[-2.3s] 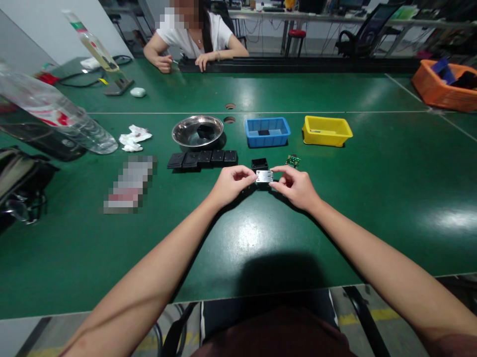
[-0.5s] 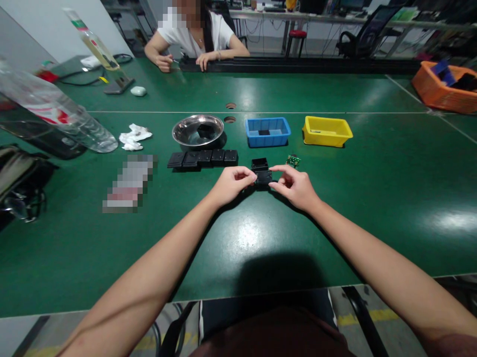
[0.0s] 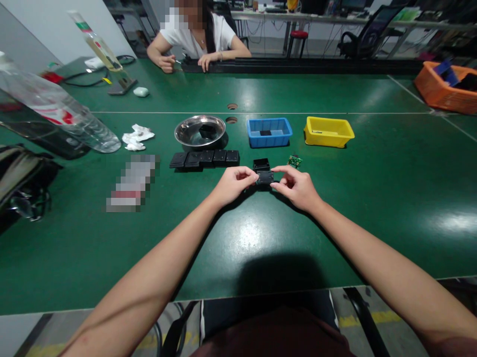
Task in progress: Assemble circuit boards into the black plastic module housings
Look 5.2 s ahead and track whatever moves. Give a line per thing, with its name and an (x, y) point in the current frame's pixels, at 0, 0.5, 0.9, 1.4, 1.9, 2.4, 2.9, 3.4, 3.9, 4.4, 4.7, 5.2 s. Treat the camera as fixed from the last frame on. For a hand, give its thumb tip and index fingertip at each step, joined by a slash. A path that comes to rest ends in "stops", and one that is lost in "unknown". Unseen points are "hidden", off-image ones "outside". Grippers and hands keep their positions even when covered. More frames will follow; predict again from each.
left hand: (263, 177)/(255, 184) (263, 177)/(255, 182) (264, 178)/(255, 182) (263, 178)/(254, 183) (263, 178)/(254, 182) (264, 180)/(257, 184) (264, 180)/(258, 186) (266, 184)/(262, 178) (267, 187)/(265, 174) (266, 187)/(264, 173) (267, 187)/(265, 174) (268, 190)/(268, 181)
right hand: (272, 185)/(270, 173) (272, 185)/(270, 173) (271, 185)/(270, 174) (271, 186)/(269, 174) (271, 186)/(270, 174) (272, 184)/(271, 172) (272, 184)/(271, 173) (272, 184)/(271, 173) (272, 184)/(270, 173) (272, 184)/(270, 172) (269, 191)/(262, 178) (269, 188)/(267, 195)

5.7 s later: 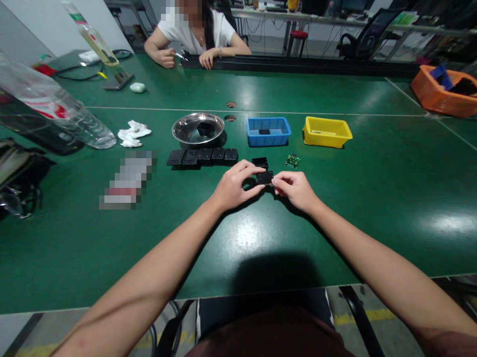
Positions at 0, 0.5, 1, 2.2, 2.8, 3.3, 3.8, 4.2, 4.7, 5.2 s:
left hand: (263, 185)/(265, 173) (260, 181)/(261, 169) (260, 182)/(261, 169) (261, 180)/(253, 181) stops

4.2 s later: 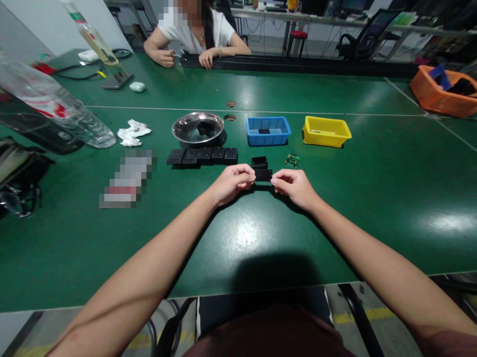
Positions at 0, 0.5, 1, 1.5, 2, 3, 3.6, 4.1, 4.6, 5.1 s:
right hand: (269, 182)/(272, 185) (269, 182)/(271, 185) (267, 181)/(271, 185) (268, 182)/(271, 187) (271, 177)/(274, 183) (269, 180)/(268, 171) stops

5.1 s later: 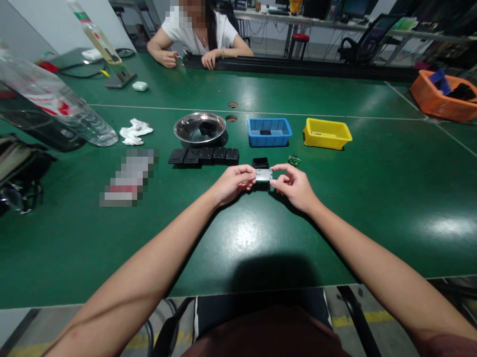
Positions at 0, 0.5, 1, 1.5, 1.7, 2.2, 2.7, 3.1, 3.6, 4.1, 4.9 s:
flat black plastic housing lid: (263, 175) (263, 176) (264, 176) (263, 176) (263, 176) (264, 176) (264, 176) (264, 177) (264, 179) (266, 179) (276, 172)
right hand: (268, 182)/(270, 172) (269, 184)/(271, 172) (269, 183)/(270, 171) (269, 183)/(269, 172) (269, 183)/(269, 172) (269, 183)/(270, 172) (269, 184)/(270, 172) (268, 187)/(268, 171) (268, 187)/(267, 175) (271, 188)/(267, 177) (282, 176)/(280, 167)

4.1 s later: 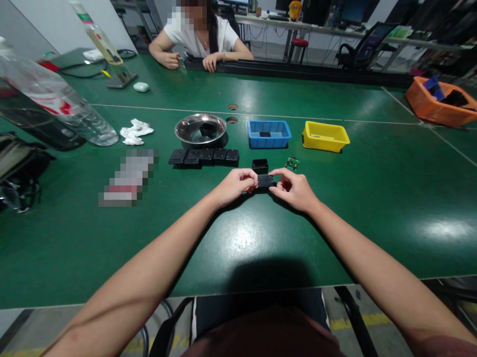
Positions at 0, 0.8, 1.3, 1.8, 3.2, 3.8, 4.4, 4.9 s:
flat black plastic housing lid: (265, 180) (276, 173) (275, 173) (275, 173) hidden hidden hidden hidden
small green circuit board: (292, 163) (292, 163) (289, 163) (291, 166) (250, 185) (255, 185) (256, 184) (258, 182)
left hand: (256, 185)/(256, 186) (254, 183)/(260, 182) (255, 186)/(260, 188) (255, 187)/(261, 190) (260, 188)/(257, 175) (257, 184)/(254, 175) (255, 184)/(254, 173) (255, 181)/(253, 169)
right hand: (270, 189)/(267, 178) (281, 178)/(280, 168) (294, 170)/(294, 171) (292, 166)/(292, 163) (260, 182)/(261, 173) (258, 185)/(257, 172) (259, 185)/(258, 170) (260, 182)/(260, 168)

